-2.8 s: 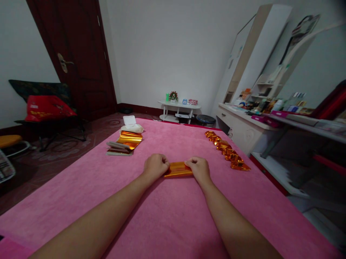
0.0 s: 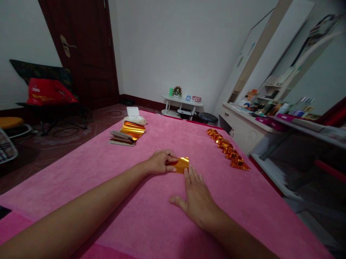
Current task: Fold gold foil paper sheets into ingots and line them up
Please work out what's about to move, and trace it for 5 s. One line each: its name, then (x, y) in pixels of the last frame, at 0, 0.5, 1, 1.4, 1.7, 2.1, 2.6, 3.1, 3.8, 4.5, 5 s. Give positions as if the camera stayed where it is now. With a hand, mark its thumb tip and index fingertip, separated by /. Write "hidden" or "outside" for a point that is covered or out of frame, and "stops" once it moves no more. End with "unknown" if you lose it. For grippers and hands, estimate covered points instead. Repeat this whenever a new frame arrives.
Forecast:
gold foil paper sheet: (180, 165) (177, 165) (178, 163) (174, 154) (175, 155) (176, 158) (176, 162) (179, 161) (166, 156) (174, 162) (179, 161)
left hand: (176, 171)/(179, 161) (164, 172)/(177, 165) (175, 162)/(178, 152) (171, 148)/(172, 149) (170, 146)/(168, 154) (167, 147)/(163, 157) (170, 158)/(173, 160) (169, 163)/(170, 160) (186, 152)/(187, 143) (169, 149)/(172, 140) unknown
right hand: (169, 199)/(184, 170) (182, 173)/(185, 171) (181, 160)/(187, 160) (184, 150)/(184, 153) (188, 148)/(185, 152) (186, 150)/(183, 154) (185, 156)/(184, 160) (148, 167)/(164, 148) (177, 174)/(180, 155) (178, 174)/(183, 159) (153, 154)/(167, 144)

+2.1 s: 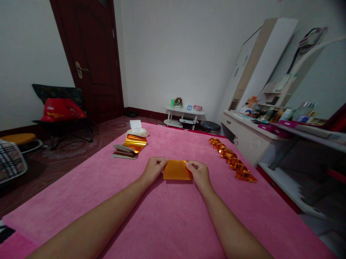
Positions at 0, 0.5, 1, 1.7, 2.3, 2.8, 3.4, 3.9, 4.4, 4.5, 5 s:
gold foil paper sheet: (177, 170) (178, 175) (180, 174) (167, 169) (176, 175) (181, 174) (181, 177) (180, 176) (179, 175) (183, 172) (176, 170)
left hand: (168, 160)/(164, 170) (172, 171)/(174, 173) (171, 177)/(172, 173) (187, 164)/(188, 155) (171, 161)/(173, 151) unknown
right hand: (187, 162)/(185, 167) (187, 168)/(186, 173) (149, 181)/(165, 161) (178, 188)/(182, 168) (180, 188)/(185, 171) (153, 168)/(168, 156) (178, 186)/(184, 169) (180, 187)/(185, 170) (149, 177)/(162, 158) (159, 180)/(169, 163) (185, 177)/(183, 170)

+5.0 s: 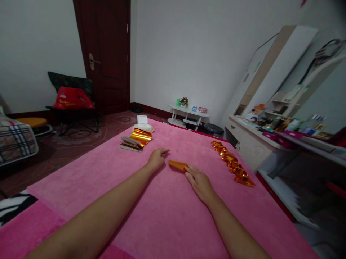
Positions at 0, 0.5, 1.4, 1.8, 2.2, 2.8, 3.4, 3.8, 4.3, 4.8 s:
gold foil paper sheet: (178, 166) (188, 163) (190, 164) (188, 159) (189, 158) (187, 169) (187, 179) (184, 184) (193, 174) (188, 178)
left hand: (165, 155)/(170, 150) (174, 148)/(185, 155) (185, 165)/(183, 166) (183, 161)/(182, 168) (183, 161)/(182, 165) (186, 163)/(187, 161) (190, 167)/(186, 167) (193, 170)/(189, 173) (179, 152)/(177, 158) (188, 167)/(185, 171)
right hand: (186, 173)/(184, 167) (195, 166)/(191, 173) (196, 167)/(195, 165) (198, 165)/(195, 171) (197, 166)/(195, 174) (193, 170)/(192, 171) (192, 171)/(189, 171) (190, 174)/(187, 175) (199, 168)/(197, 167) (195, 169)/(193, 169)

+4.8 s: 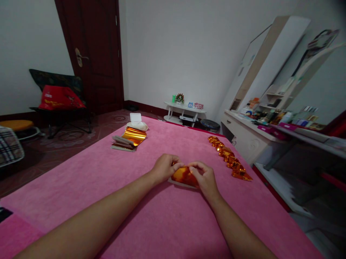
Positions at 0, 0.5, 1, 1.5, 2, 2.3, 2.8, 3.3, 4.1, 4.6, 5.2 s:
gold foil paper sheet: (184, 177) (181, 176) (179, 177) (180, 180) (193, 165) (189, 171) (183, 158) (183, 161) (173, 169) (172, 168) (169, 173)
left hand: (184, 165)/(181, 169) (180, 160)/(179, 164) (180, 162)/(179, 164) (175, 165)/(177, 168) (165, 158)/(166, 159) (177, 169)/(187, 161) (173, 159)/(178, 160) (179, 160)/(179, 160) (172, 158)/(172, 152) (159, 175)/(174, 176) (161, 183)/(166, 182)
right hand: (191, 167)/(189, 167) (195, 169)/(191, 171) (184, 169)/(185, 173) (187, 170)/(186, 174) (196, 163)/(196, 164) (193, 164)/(194, 161) (200, 160)/(196, 160) (193, 165)/(197, 157) (188, 178)/(181, 176) (184, 178)/(178, 177) (180, 184)/(179, 187)

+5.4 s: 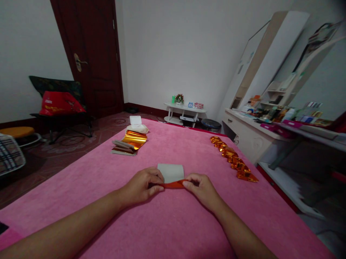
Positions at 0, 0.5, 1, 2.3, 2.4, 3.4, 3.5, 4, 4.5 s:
gold foil paper sheet: (171, 176) (170, 175) (174, 172) (181, 160) (181, 159) (183, 161) stops
left hand: (163, 187)/(164, 191) (160, 181)/(159, 177) (166, 181)/(164, 175) (174, 165)/(175, 167) (174, 166)/(174, 167) (176, 167)/(173, 169) stops
right hand: (183, 182)/(184, 187) (181, 180)/(183, 181) (184, 176)/(185, 179) (191, 170)/(193, 174) (192, 170)/(193, 175) (196, 167)/(195, 169) (196, 168)/(195, 169) (196, 168)/(197, 171) (196, 168)/(198, 172)

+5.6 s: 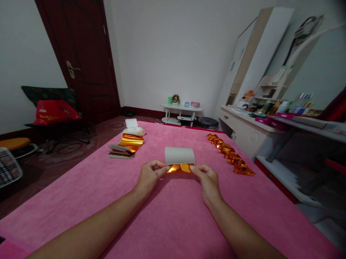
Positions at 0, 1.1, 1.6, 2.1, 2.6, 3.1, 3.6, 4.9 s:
gold foil paper sheet: (180, 160) (179, 160) (179, 161) (179, 161) (178, 161) (178, 167) (178, 171) (177, 161)
left hand: (171, 167)/(167, 169) (170, 167)/(163, 161) (170, 166)/(164, 161) (170, 167)/(164, 161) (170, 166)/(163, 161) (169, 171)/(165, 164) (163, 175)/(166, 171) (170, 169)/(169, 168)
right hand: (192, 166)/(195, 170) (191, 167)/(192, 163) (191, 167)/(192, 163) (191, 166)/(192, 163) (191, 167)/(191, 164) (189, 171)/(194, 168) (190, 175)/(192, 173) (190, 168)/(196, 164)

